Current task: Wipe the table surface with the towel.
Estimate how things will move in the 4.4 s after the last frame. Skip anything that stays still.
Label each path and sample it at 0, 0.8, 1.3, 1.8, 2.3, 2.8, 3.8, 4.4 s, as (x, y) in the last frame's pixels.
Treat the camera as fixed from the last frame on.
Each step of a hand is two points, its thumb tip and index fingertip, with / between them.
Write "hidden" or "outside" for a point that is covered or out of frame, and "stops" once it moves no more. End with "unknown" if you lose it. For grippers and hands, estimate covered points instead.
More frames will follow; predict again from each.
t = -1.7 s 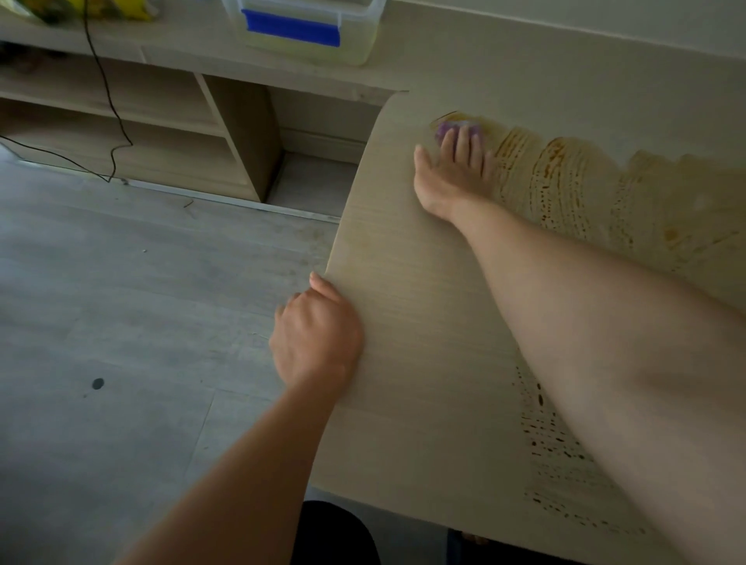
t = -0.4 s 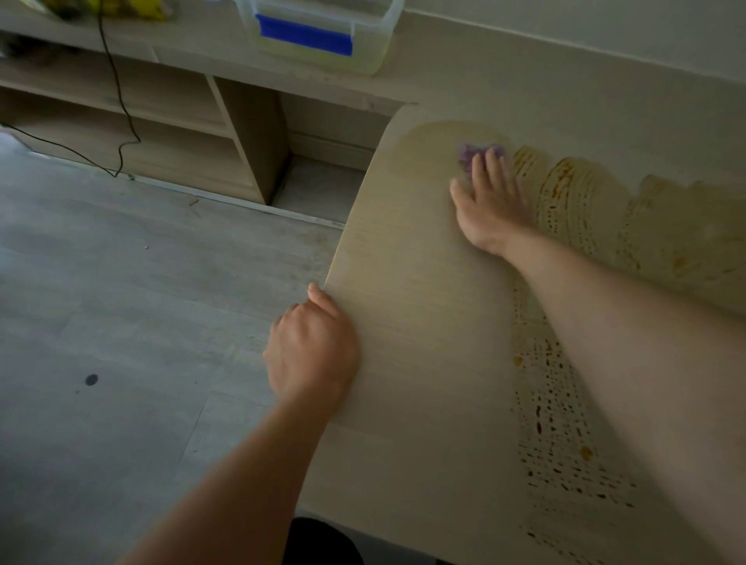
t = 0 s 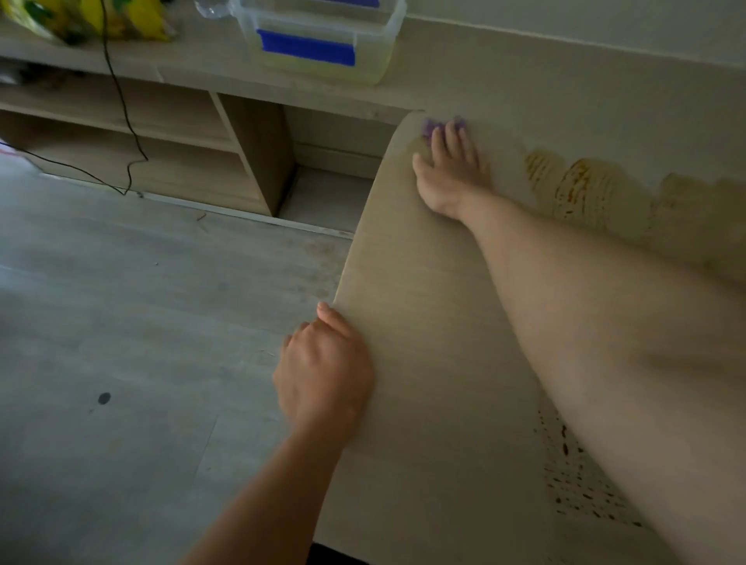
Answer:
small purple towel: (443, 133) (448, 142) (393, 179) (417, 336) (450, 429) (454, 431) (382, 379) (445, 377)
left hand: (322, 301)/(338, 344) (321, 301)/(338, 340) (319, 302)/(334, 339) (304, 326)/(317, 335) (278, 394)/(293, 393) (280, 393)/(297, 390) (279, 398)/(299, 398) (277, 397)/(305, 402)
right hand: (418, 153)/(439, 128) (433, 161)/(449, 135) (389, 207)/(392, 171) (407, 391)/(416, 327) (495, 399)/(483, 369) (455, 408)/(473, 392) (369, 415)/(380, 346) (428, 402)/(448, 339)

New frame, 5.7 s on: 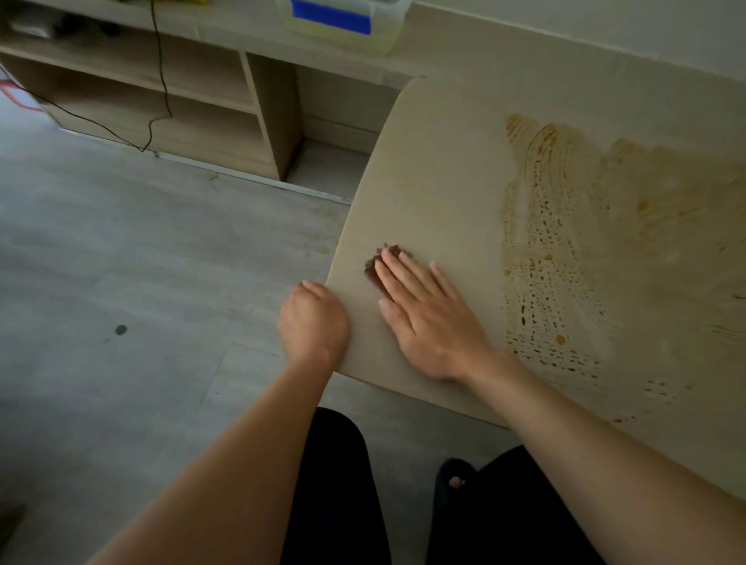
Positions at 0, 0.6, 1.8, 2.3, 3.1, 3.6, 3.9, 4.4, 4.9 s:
small purple towel: (384, 267) (359, 204) (404, 144) (447, 136) (476, 121) (400, 87) (464, 88) (471, 146) (467, 264)
left hand: (303, 281)/(316, 299) (303, 279)/(312, 295) (331, 217)/(339, 248) (330, 217)/(341, 249) (332, 216)/(344, 248) (333, 218)/(345, 247) (334, 217)/(342, 250) (331, 216)/(337, 253) (377, 252)/(358, 220)
right hand: (384, 299)/(381, 258) (352, 222)/(360, 192) (390, 158)/(405, 137) (421, 147)/(446, 131) (448, 128)/(476, 116) (389, 95)/(403, 80) (448, 94)/(468, 85) (449, 160)/(472, 145) (444, 287)/(469, 252)

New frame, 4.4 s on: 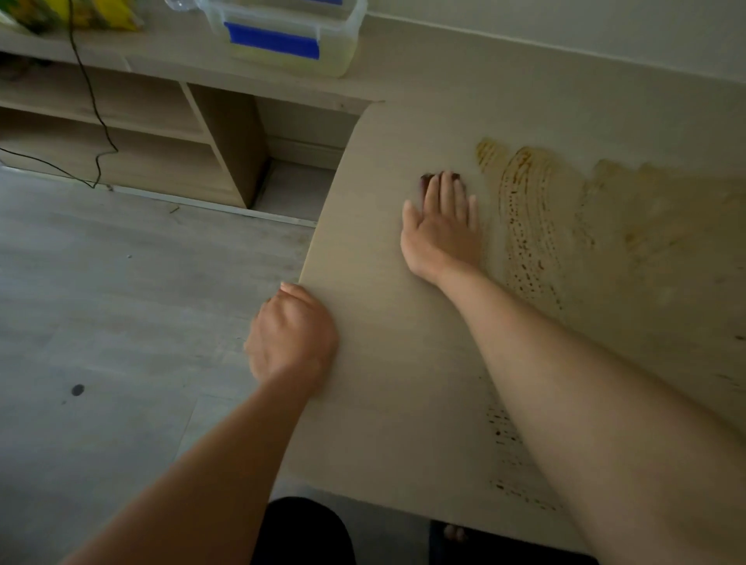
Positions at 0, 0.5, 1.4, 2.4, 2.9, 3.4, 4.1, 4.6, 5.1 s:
small purple towel: (437, 185) (435, 334) (550, 364) (560, 368) (522, 399) (509, 343) (600, 356) (451, 298) (600, 306)
left hand: (280, 282)/(295, 314) (333, 326)/(310, 287) (367, 371)/(331, 326) stops
right hand: (414, 201)/(440, 178) (413, 365)/(440, 316) (516, 384)/(543, 341) (524, 392)/(557, 348) (497, 438)/(515, 381) (474, 371)/(503, 326) (569, 375)/(596, 338) (424, 327)/(444, 284) (565, 318)/(594, 293)

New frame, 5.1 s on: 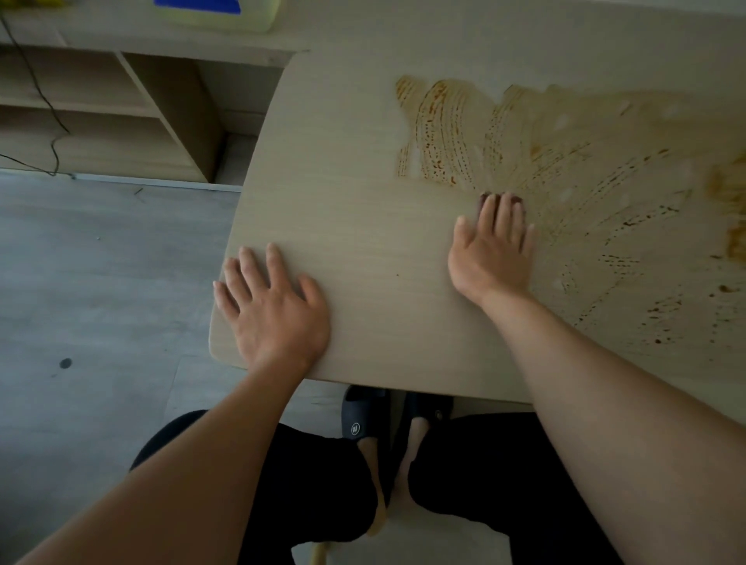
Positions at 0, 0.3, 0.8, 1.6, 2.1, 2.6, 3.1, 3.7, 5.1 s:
small purple towel: (499, 205) (430, 161) (466, 193) (355, 144) (448, 134) (454, 112) (367, 93) (482, 90) (472, 133)
left hand: (299, 276)/(266, 247) (299, 275)/(266, 246) (300, 276)/(264, 247) (325, 230)/(283, 209) stops
right hand: (468, 217)/(497, 198) (400, 174)/(429, 152) (435, 207)/(462, 182) (340, 168)/(349, 139) (424, 148)/(446, 130) (426, 127)/(451, 109) (346, 108)/(364, 88) (456, 102)/(479, 88) (444, 149)/(467, 129)

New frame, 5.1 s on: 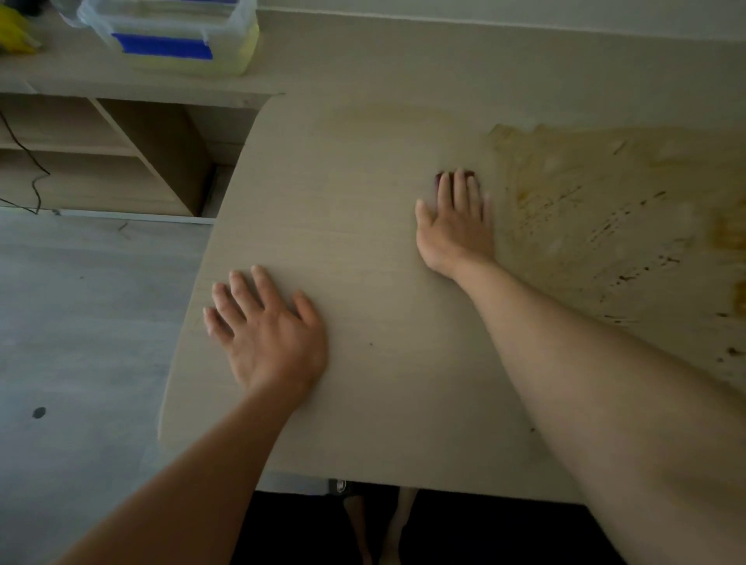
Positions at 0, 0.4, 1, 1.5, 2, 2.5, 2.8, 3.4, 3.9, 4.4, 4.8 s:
small purple towel: (453, 184) (431, 314) (436, 424) (435, 431) (377, 410) (385, 414) (388, 419) (414, 411) (393, 392) (421, 387) (548, 388)
left hand: (295, 293)/(251, 270) (292, 300)/(257, 270) (428, 451)/(417, 427) (437, 456)/(443, 468) (313, 390)/(326, 389) (325, 396)/(304, 348) (351, 408)/(351, 383) (382, 378)/(366, 358) (342, 382)/(329, 336) (343, 379)/(335, 338) (349, 372)/(330, 327)
right hand: (425, 200)/(450, 176) (401, 339)/(429, 294) (516, 412)/(504, 375) (519, 427)/(494, 411) (434, 397)/(444, 320) (446, 361)/(455, 344) (405, 427)/(406, 379) (451, 406)/(454, 418) (375, 439)/(390, 371) (401, 430)/(421, 368) (516, 412)/(551, 367)

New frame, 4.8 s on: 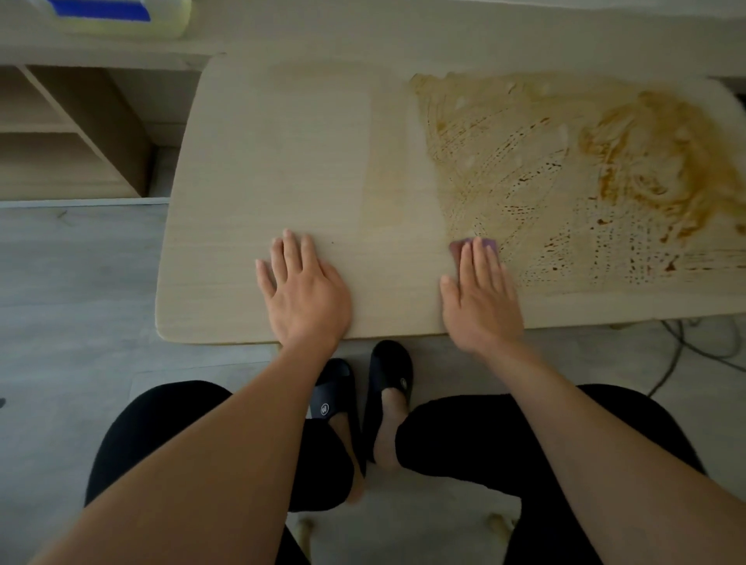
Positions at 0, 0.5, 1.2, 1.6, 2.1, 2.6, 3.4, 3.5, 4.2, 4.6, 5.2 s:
small purple towel: (471, 254) (404, 234) (384, 209) (493, 218) (362, 202) (476, 194) (347, 168) (379, 166) (455, 164) (340, 149) (431, 147)
left hand: (316, 260)/(295, 233) (312, 266)/(295, 236) (311, 266)/(295, 236) (312, 266)/(295, 236) (313, 266)/(295, 238) (313, 267)/(295, 236) (315, 267)/(297, 238) (315, 267)/(298, 238) (304, 202)/(272, 181) stops
right hand: (449, 273)/(472, 241) (388, 255)/(403, 221) (368, 231)/(384, 199) (471, 230)/(495, 208) (345, 223)/(361, 190) (452, 201)/(477, 183) (330, 183)/(344, 159) (360, 175)/(378, 155) (434, 175)/(454, 154) (324, 169)/(336, 143) (409, 160)/(432, 141)

